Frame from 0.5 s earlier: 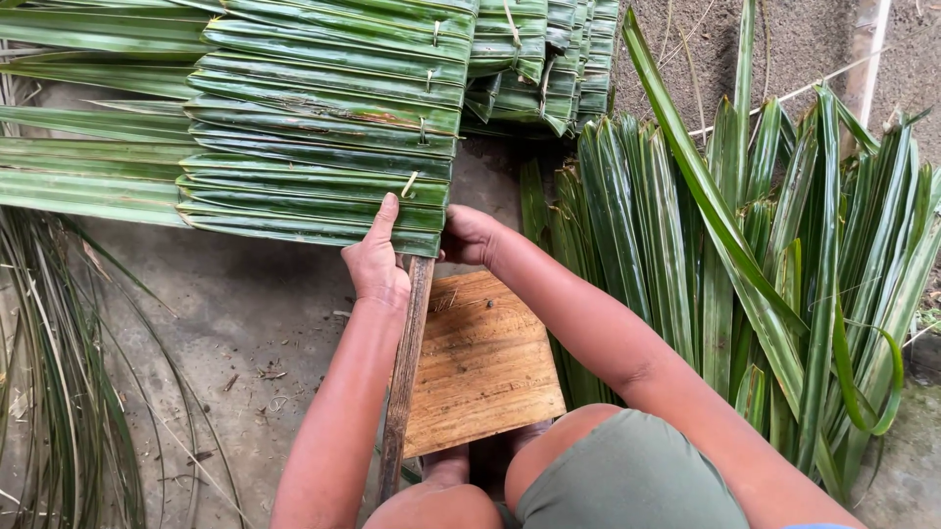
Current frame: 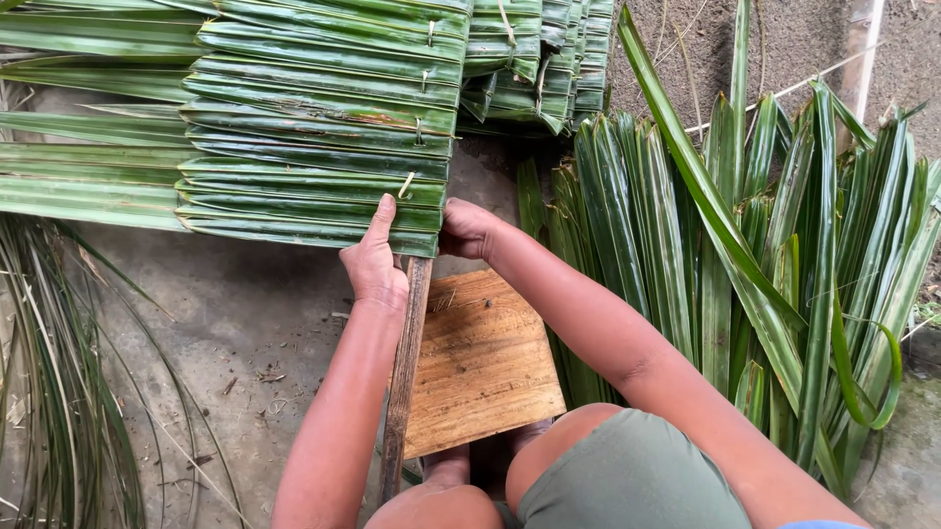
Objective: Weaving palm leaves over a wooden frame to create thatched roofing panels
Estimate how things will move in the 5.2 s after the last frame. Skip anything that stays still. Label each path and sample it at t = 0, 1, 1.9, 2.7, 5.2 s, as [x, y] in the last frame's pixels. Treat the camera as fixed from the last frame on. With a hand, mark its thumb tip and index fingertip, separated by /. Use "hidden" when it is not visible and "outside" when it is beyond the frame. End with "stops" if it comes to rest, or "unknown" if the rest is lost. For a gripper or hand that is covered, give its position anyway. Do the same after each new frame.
woven palm leaf panel on a wooden slat: [321, 118] [320, 117] [322, 114] [326, 106] outside
right hand: [416, 212]/[415, 217] [419, 209]/[426, 213] [422, 213]/[425, 210] [404, 236]/[406, 234] [430, 187]/[428, 184]

